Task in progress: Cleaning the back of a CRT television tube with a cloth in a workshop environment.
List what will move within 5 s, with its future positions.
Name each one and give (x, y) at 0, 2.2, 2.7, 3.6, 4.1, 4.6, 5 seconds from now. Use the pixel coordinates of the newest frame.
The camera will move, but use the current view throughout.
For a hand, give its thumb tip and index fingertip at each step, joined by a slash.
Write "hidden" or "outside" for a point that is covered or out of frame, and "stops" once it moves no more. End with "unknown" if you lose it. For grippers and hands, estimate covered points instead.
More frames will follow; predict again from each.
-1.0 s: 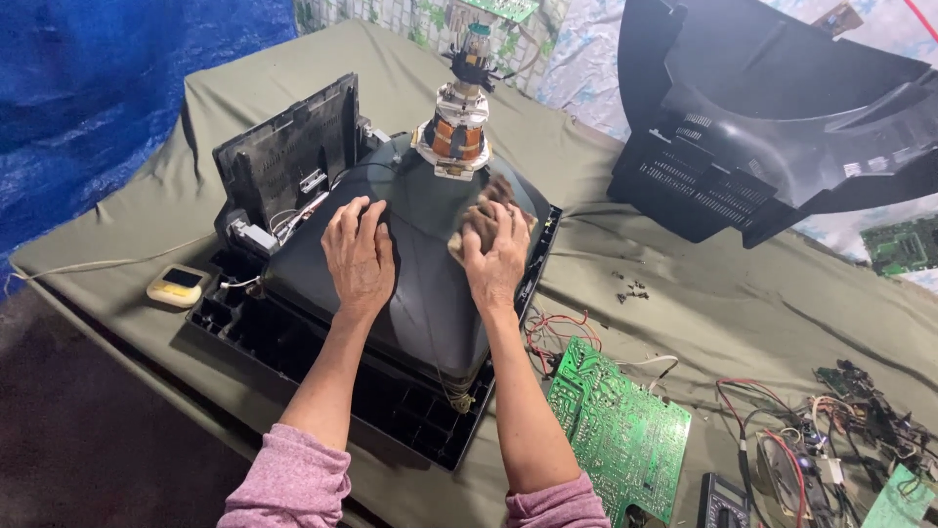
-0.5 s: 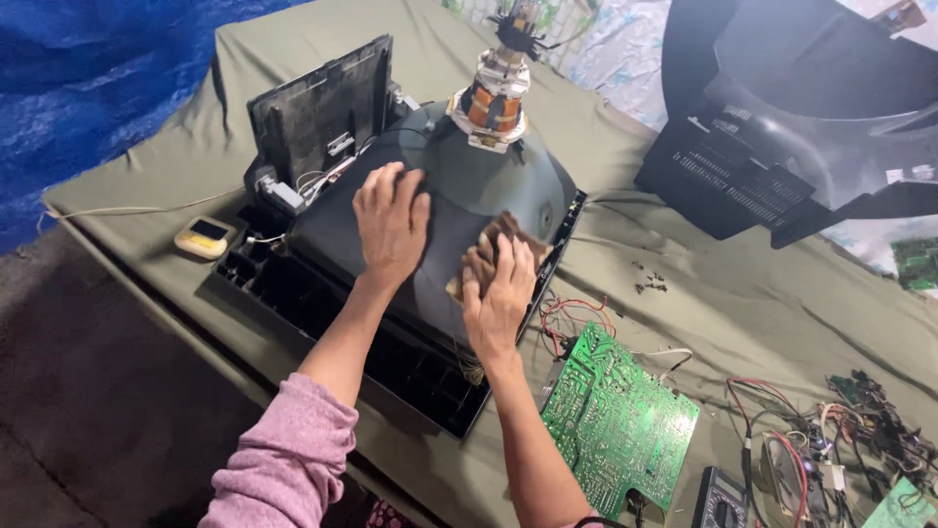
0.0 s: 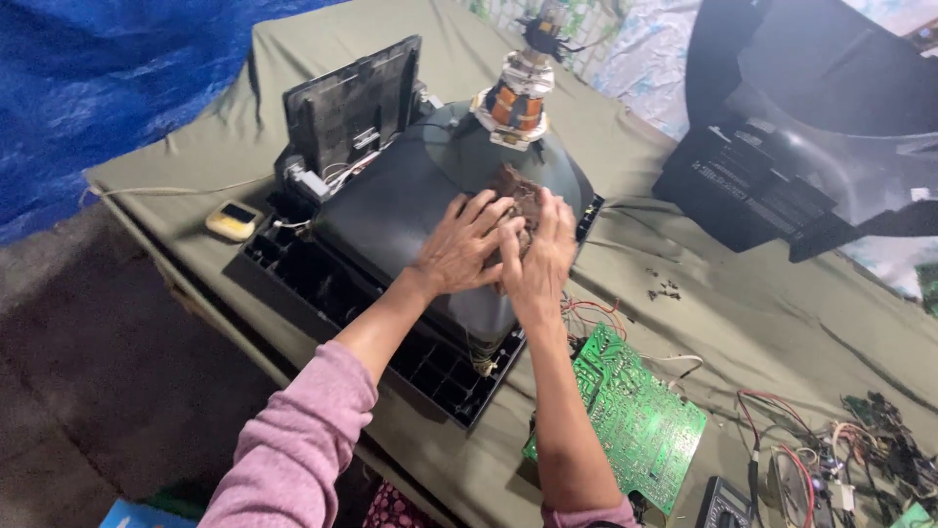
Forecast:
brown cleaning cloth: (514, 213) (520, 230) (436, 169) (434, 175) (461, 139) (416, 139) (371, 162)
left hand: (517, 270)/(518, 223) (520, 282)/(509, 231) (452, 195)/(425, 157) (451, 197)/(437, 171) (493, 159)/(473, 154) (434, 148)/(411, 147) (387, 157)/(360, 164)

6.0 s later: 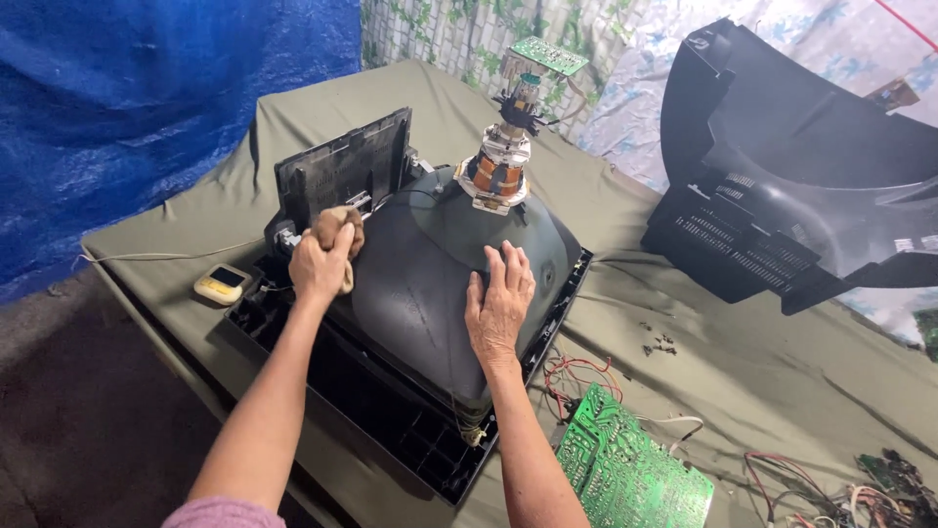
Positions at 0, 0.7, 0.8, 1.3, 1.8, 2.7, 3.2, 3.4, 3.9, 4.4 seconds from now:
brown cleaning cloth: (339, 235) (439, 229) (432, 217) (369, 236) (425, 230) (386, 293) (451, 246) (450, 225) (473, 234) (447, 264)
left hand: (350, 227)/(327, 237) (455, 246)/(434, 221) (446, 230)/(428, 206) (383, 237)/(359, 227) (437, 246)/(420, 218) (406, 303)/(374, 289) (469, 270)/(455, 244) (469, 248)/(451, 228) (486, 259)/(476, 234) (461, 284)/(447, 260)
right hand: (474, 275)/(486, 248) (482, 272)/(488, 249) (482, 272)/(488, 249) (483, 273)/(489, 251) (481, 274)/(488, 250) (485, 274)/(488, 251) (491, 273)/(496, 250) (495, 274)/(504, 248) (501, 279)/(520, 248) (503, 279)/(517, 249)

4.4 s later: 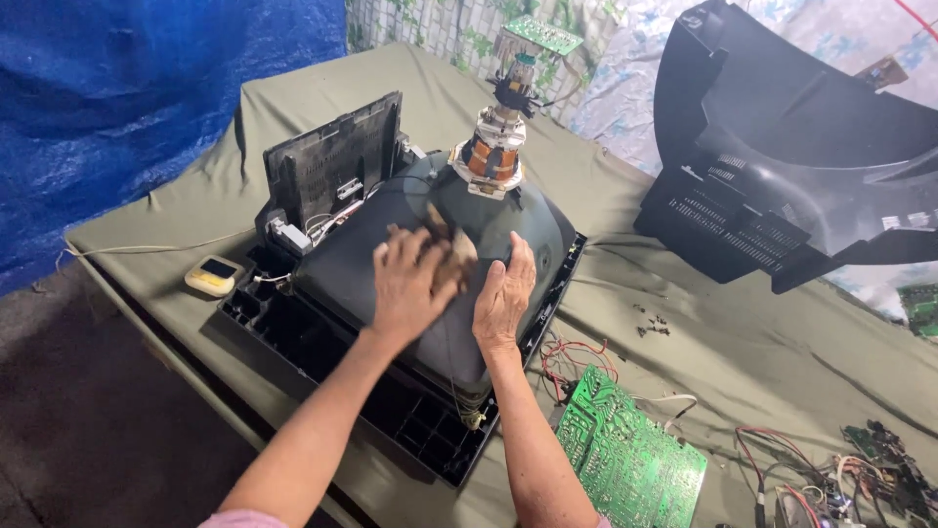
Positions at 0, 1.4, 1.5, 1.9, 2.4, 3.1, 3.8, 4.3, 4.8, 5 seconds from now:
brown cleaning cloth: (444, 252) (374, 210) (358, 211) (339, 257) (432, 277) (387, 241) (462, 288) (452, 295) (494, 272) (508, 260)
left hand: (458, 272)/(444, 247) (389, 213)/(369, 205) (373, 210)/(352, 209) (351, 254)/(322, 246) (461, 298)/(441, 274) (403, 244)/(380, 227) (437, 268)/(459, 245) (419, 231)/(431, 206) (454, 250)/(439, 215) (453, 249)/(435, 214)
right hand: (500, 266)/(513, 235) (495, 263)/(504, 237) (495, 262)/(503, 238) (495, 263)/(502, 238) (493, 263)/(501, 239) (494, 263)/(501, 239) (490, 272)/(502, 236) (465, 290)/(474, 264) (490, 286)/(504, 254) (485, 262)/(507, 234)

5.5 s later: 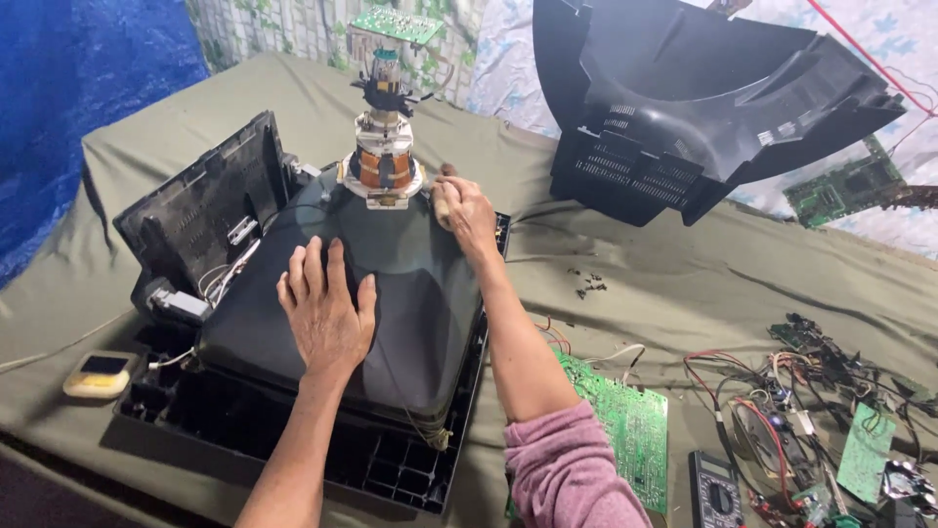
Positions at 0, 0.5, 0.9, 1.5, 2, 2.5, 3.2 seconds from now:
brown cleaning cloth: (446, 198) (480, 213) (482, 260) (436, 329) (451, 290) (460, 348) (399, 364)
right hand: (445, 185)/(439, 180) (485, 207)/(477, 203) (496, 247)/(488, 247) (397, 354)/(436, 312) (436, 301)/(457, 279) (450, 351)/(467, 335) (372, 398)/(375, 376)

